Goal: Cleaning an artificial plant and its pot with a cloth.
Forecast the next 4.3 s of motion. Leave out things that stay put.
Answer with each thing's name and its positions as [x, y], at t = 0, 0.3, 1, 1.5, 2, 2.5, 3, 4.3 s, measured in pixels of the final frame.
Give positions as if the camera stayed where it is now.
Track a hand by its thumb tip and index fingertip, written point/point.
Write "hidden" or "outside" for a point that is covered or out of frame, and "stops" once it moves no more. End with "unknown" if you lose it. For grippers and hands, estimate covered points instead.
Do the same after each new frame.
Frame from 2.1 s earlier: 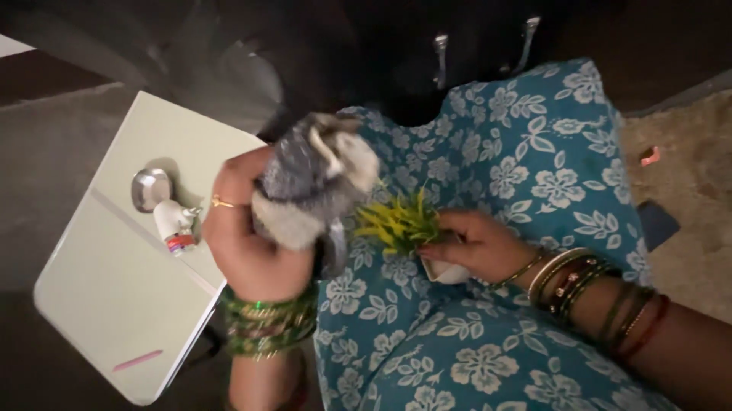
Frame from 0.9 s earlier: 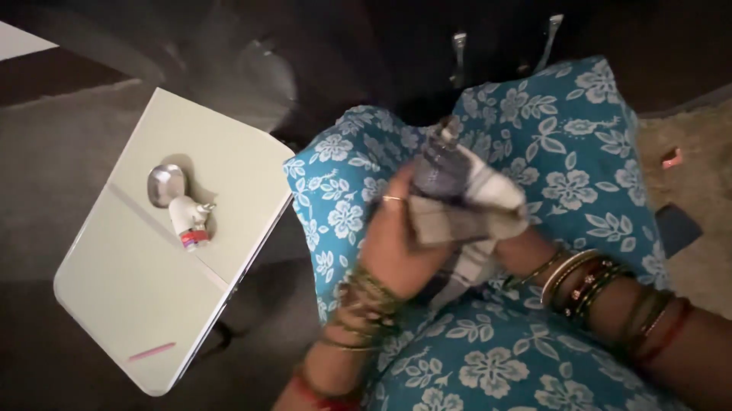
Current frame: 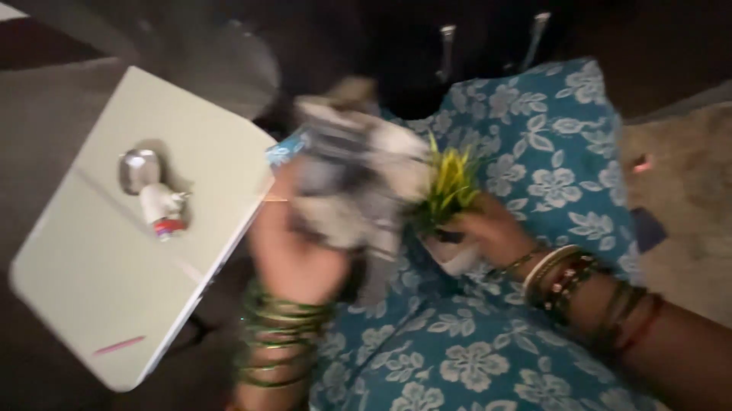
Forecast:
gray and white checked cloth: [357, 177] [369, 172] [390, 170] [345, 172] [350, 180] [354, 178] [401, 180] [424, 180]
yellow-green artificial plant in white pot: [448, 211] [433, 217] [453, 220] [446, 213] [449, 207] [449, 205] [446, 216] [455, 237]
left hand: [359, 199]/[330, 154] [364, 183]/[341, 146] [391, 207]/[352, 132] [357, 190]/[337, 153] [342, 183]/[320, 158] [353, 197]/[331, 149] [416, 207]/[389, 160] [418, 224]/[421, 183]
right hand: [447, 221]/[432, 199] [450, 229]/[433, 224] [453, 224]/[431, 214] [453, 225]/[430, 213] [458, 220]/[438, 217] [460, 217]/[439, 208] [452, 237]/[433, 208] [450, 229]/[432, 219]

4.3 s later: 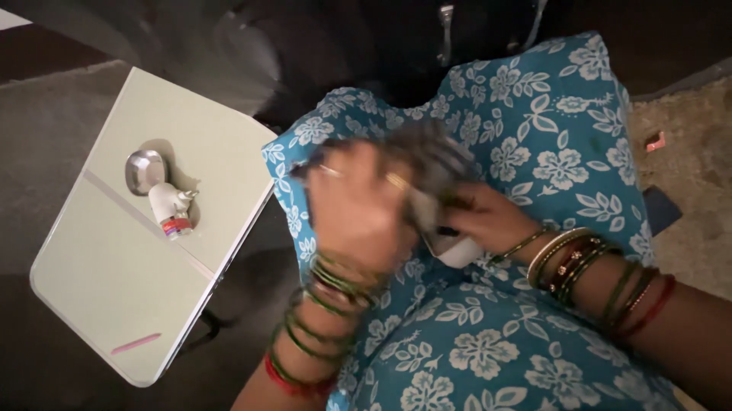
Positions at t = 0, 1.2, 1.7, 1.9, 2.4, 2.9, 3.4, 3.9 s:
gray and white checked cloth: [417, 171] [423, 203] [279, 187] [402, 204] [416, 199] [372, 207] [396, 196] [295, 169]
yellow-green artificial plant in white pot: [452, 228] hidden [441, 215] [451, 227] [455, 244] [449, 231] [438, 246] [431, 236]
left hand: [412, 216]/[414, 174] [430, 230]/[420, 184] [276, 204]/[265, 181] [431, 247]/[412, 201] [414, 212]/[395, 187] [376, 223]/[361, 174] [377, 208]/[379, 178] [307, 193]/[276, 157]
right hand: [446, 220]/[429, 210] [436, 227]/[426, 225] [452, 224]/[439, 235] [452, 234]/[439, 235] [453, 236]/[437, 235] [457, 233]/[441, 232] [443, 253]/[428, 243] [453, 254]/[447, 253]

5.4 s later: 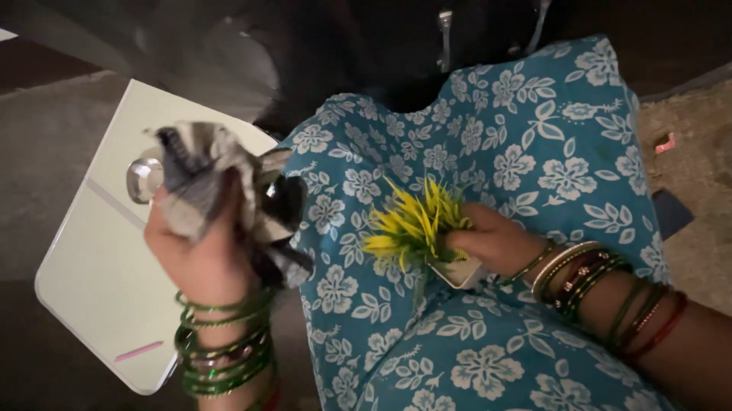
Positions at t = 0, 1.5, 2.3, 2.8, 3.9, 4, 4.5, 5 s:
gray and white checked cloth: [229, 194] [351, 193] [380, 208] [394, 196] [400, 194] [391, 185] [366, 164] [373, 169]
yellow-green artificial plant in white pot: [429, 235] [436, 215] [431, 232] [445, 230] [455, 215] [451, 211] [451, 206] [445, 201]
left hand: [240, 184]/[224, 168] [314, 213]/[326, 196] [377, 206]/[381, 198] [405, 205]/[407, 195] [418, 212]/[412, 207] [410, 202]/[406, 200] [389, 175]/[381, 177] [385, 176]/[386, 186]
right hand: [452, 241]/[443, 235] [455, 230]/[437, 222] [443, 242]/[427, 244] [435, 215]/[416, 221] [441, 208]/[428, 204] [443, 203]/[429, 202] [450, 189]/[432, 198] [449, 189]/[428, 194]

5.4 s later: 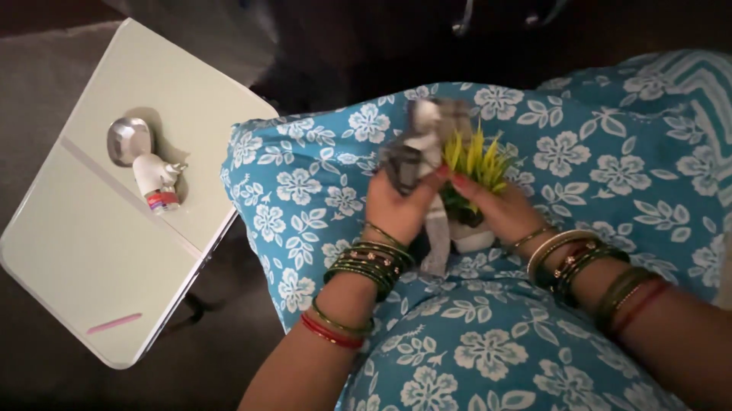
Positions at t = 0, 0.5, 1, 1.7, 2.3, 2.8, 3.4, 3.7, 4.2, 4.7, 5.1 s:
gray and white checked cloth: [426, 160] [430, 165] [422, 156] [428, 170] [418, 161] [398, 154] [402, 153] [409, 155] [426, 171] [397, 153] [394, 152]
yellow-green artificial plant in white pot: [471, 190] [472, 196] [471, 191] [472, 198] [468, 198] [460, 197] [459, 197] [459, 199] [468, 203] [459, 200] [454, 200]
left hand: [449, 178]/[444, 164] [444, 181]/[439, 172] [425, 165]/[421, 170] [443, 182]/[428, 162] [430, 172]/[418, 157] [424, 165]/[417, 158] [429, 169]/[417, 155] [431, 175]/[417, 161] [432, 178]/[421, 164] [425, 168]/[413, 158] [416, 163]/[410, 158]
right hand: [463, 184]/[458, 186] [455, 197]/[450, 191] [457, 190]/[450, 188] [455, 193]/[445, 189] [453, 198]/[446, 197] [450, 201]/[443, 197] [452, 199]/[446, 197] [451, 199]/[444, 198] [453, 199]/[449, 200] [453, 196]/[448, 194] [447, 196]/[449, 204]

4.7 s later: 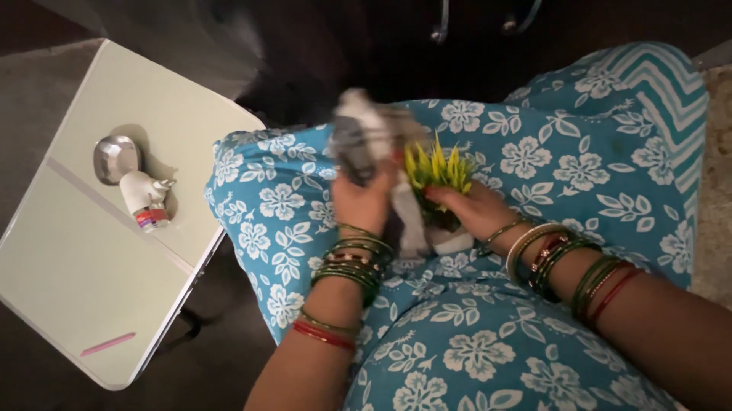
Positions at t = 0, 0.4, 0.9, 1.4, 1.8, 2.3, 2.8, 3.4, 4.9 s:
gray and white checked cloth: [375, 154] [371, 154] [403, 162] [368, 155] [357, 152] [407, 172] [389, 163] [369, 150] [393, 181]
yellow-green artificial plant in white pot: [441, 196] [436, 197] [445, 202] [436, 195] [438, 196] [451, 198] [448, 198] [434, 205] [447, 158]
left hand: [404, 168]/[392, 158] [394, 163]/[388, 158] [419, 184]/[387, 156] [386, 167]/[367, 153] [373, 164]/[364, 154] [423, 192]/[403, 167] [405, 174]/[385, 153] [389, 168]/[375, 149] [412, 198]/[396, 172]
right hand: [434, 193]/[431, 190] [429, 193]/[432, 201] [434, 193]/[426, 192] [432, 190]/[426, 194] [440, 189]/[429, 195] [447, 187]/[430, 194] [445, 184]/[428, 194] [435, 212]/[428, 206] [466, 159]/[428, 154]

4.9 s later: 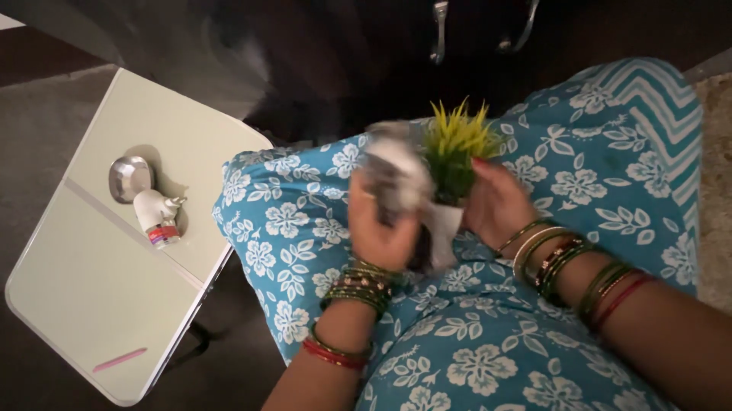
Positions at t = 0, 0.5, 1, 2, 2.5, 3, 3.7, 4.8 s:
gray and white checked cloth: [400, 188] [441, 195] [401, 168] [366, 166] [355, 163] [352, 161] [361, 162] [347, 161]
yellow-green artificial plant in white pot: [455, 166] [465, 150] [448, 212] [427, 202] [425, 202] [430, 196] [433, 197] [423, 202]
left hand: [419, 205]/[404, 179] [422, 225]/[412, 191] [428, 198]/[417, 180] [390, 175]/[385, 167] [382, 173]/[376, 166] [389, 175]/[376, 165] [394, 175]/[378, 161] [384, 169]/[366, 156]
right hand: [474, 167]/[436, 162] [477, 156]/[445, 161] [460, 180]/[433, 187] [425, 223]/[421, 208] [424, 221]/[423, 212] [427, 210]/[424, 204] [427, 208]/[426, 203] [422, 217]/[422, 207]

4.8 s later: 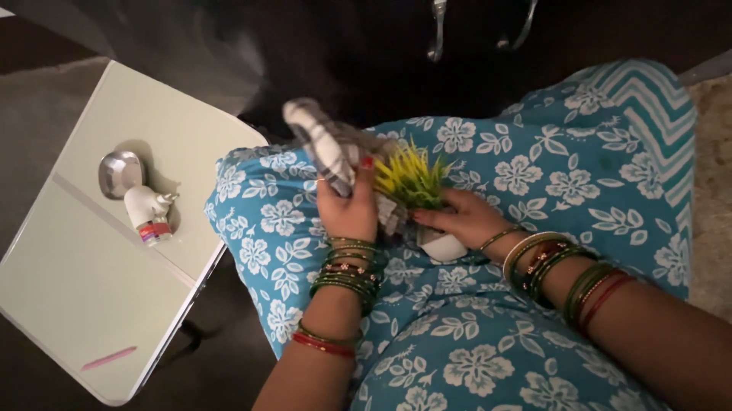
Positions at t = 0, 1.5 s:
gray and white checked cloth: [343, 160] [444, 180]
yellow-green artificial plant in white pot: [420, 200] [455, 231]
left hand: [380, 167]/[362, 155] [415, 211]/[428, 187]
right hand: [419, 215]/[418, 206] [445, 196]/[440, 182]

